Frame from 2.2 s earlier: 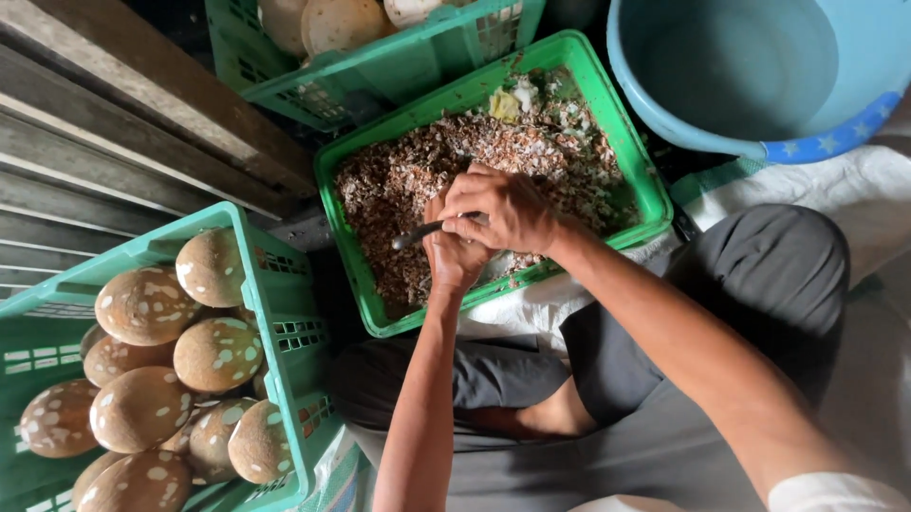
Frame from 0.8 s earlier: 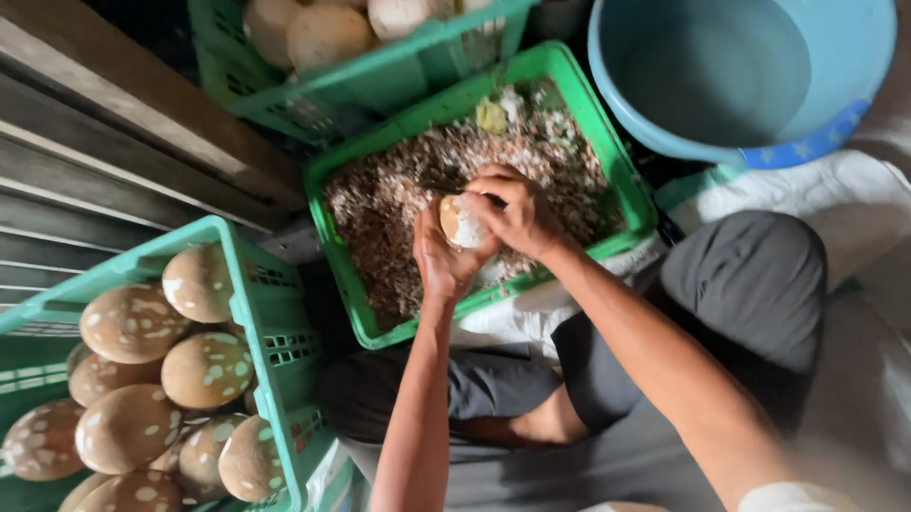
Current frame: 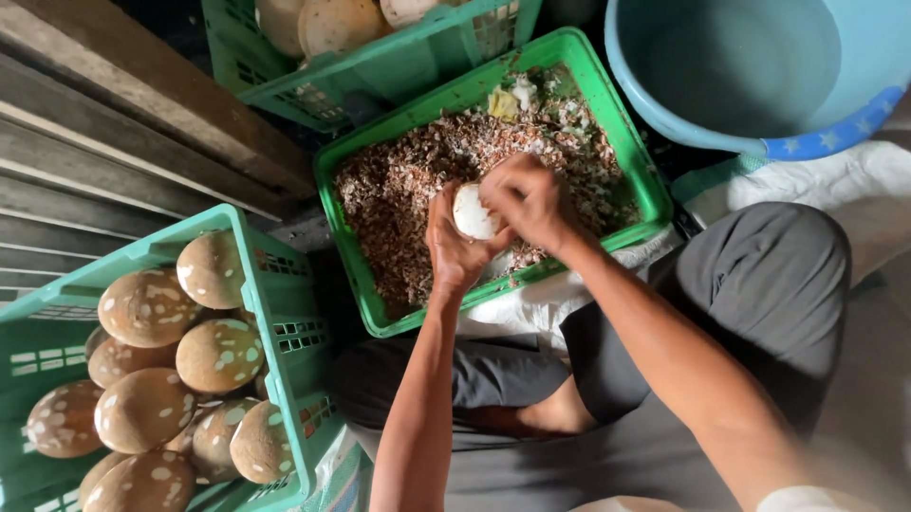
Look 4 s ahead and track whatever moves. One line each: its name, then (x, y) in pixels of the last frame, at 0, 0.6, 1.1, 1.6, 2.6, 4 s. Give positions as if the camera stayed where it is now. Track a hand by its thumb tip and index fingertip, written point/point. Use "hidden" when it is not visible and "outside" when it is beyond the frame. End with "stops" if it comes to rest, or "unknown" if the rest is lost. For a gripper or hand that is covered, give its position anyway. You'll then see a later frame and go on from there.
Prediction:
dark metal peeling knife: (485, 191) (480, 192) (462, 181) (469, 190) (504, 138) (499, 154)
left hand: (519, 230)/(462, 177) (523, 226)/(467, 181) (521, 232)/(461, 187) (531, 231)/(471, 185) (522, 226)/(456, 191) (505, 233)/(462, 221)
right hand: (480, 186)/(485, 194) (471, 193)/(474, 201) (474, 185)/(474, 183) (486, 189)/(485, 193) (505, 152)/(507, 157) (504, 164)/(500, 170)

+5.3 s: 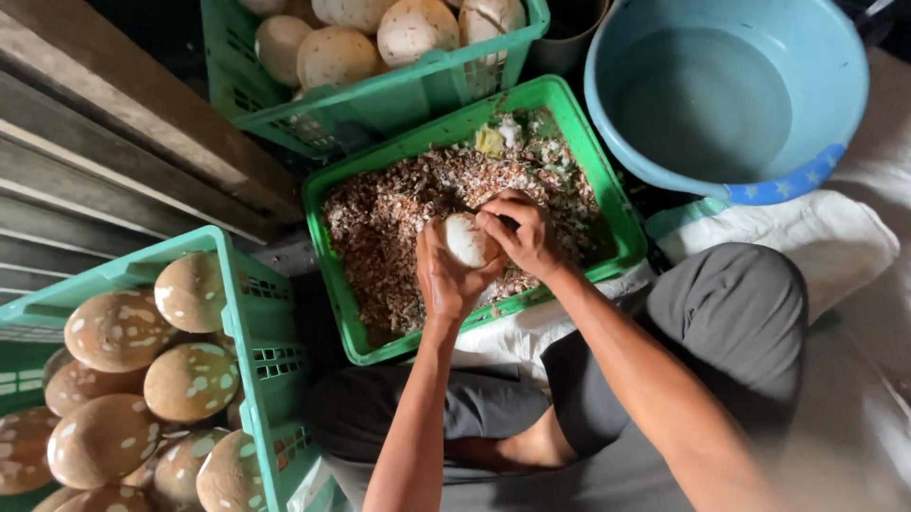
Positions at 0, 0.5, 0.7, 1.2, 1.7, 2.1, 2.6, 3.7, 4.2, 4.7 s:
dark metal peeling knife: (470, 208) (457, 209) (431, 222) (481, 189) (459, 205) (431, 235) (476, 199) (442, 216) (427, 236) (444, 228)
left hand: (508, 258)/(446, 214) (502, 259)/(442, 218) (499, 266)/(445, 223) (498, 271)/(432, 197) (502, 263)/(447, 215) (502, 258)/(445, 209) (502, 271)/(441, 224) (497, 257)/(438, 210) (502, 257)/(447, 203) (495, 275)/(442, 212)
right hand: (479, 217)/(480, 218) (463, 214)/(463, 218) (451, 221)/(451, 223) (488, 198)/(486, 206) (463, 211)/(464, 212) (448, 234)/(447, 235) (482, 212)/(485, 208) (457, 228)/(457, 226) (451, 233)/(448, 234) (457, 232)/(456, 233)

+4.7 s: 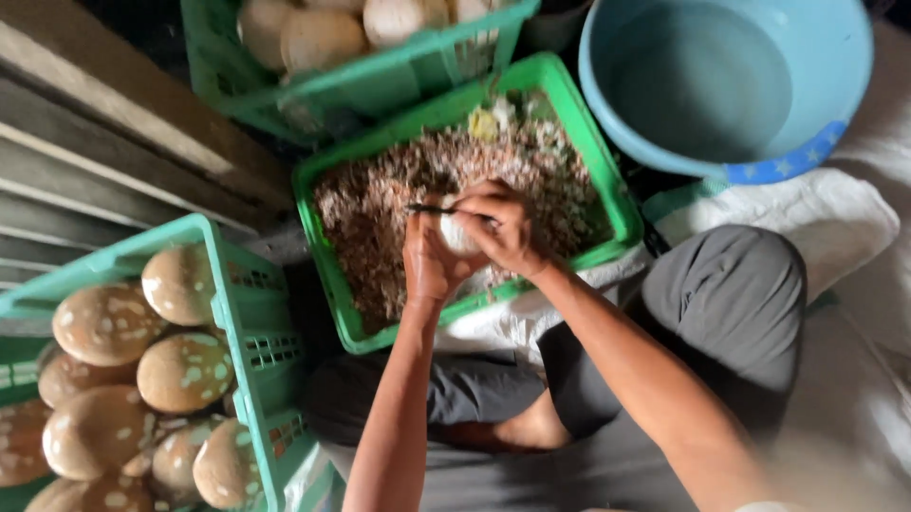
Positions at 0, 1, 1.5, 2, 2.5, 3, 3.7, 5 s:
partly peeled white coconut: (458, 229) (457, 221) (461, 225) (459, 225) (453, 220) (450, 211) (456, 218) (458, 215)
dark metal peeling knife: (440, 210) (466, 187) (470, 192) (456, 187) (449, 190) (426, 229) (430, 221) (472, 185)
left hand: (494, 258)/(440, 194) (498, 240)/(429, 191) (499, 249)/(428, 177) (495, 247)/(435, 186) (497, 242)/(425, 189) (494, 244)/(432, 200) (497, 248)/(446, 179) (493, 238)/(430, 193)
right hand: (454, 215)/(452, 216) (473, 195)/(468, 199) (478, 196)/(473, 201) (463, 190)/(464, 186) (457, 201)/(455, 198) (448, 227)/(448, 225) (454, 217)/(449, 214) (480, 202)/(476, 200)

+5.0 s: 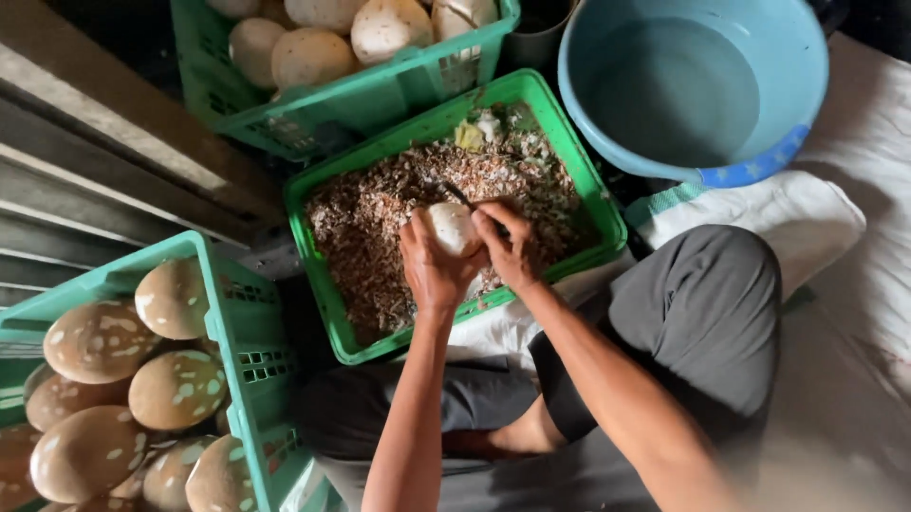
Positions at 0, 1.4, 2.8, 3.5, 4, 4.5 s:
partly peeled white coconut: (451, 229) (436, 255) (448, 239) (432, 250) (438, 244) (444, 242)
dark metal peeling knife: (464, 199) (402, 244) (441, 205) (399, 245) (409, 231) (441, 216)
right hand: (472, 215)/(468, 214) (423, 235)/(422, 239) (446, 211)/(447, 212) (423, 239)/(420, 238) (433, 229)/(429, 229) (449, 221)/(451, 220)

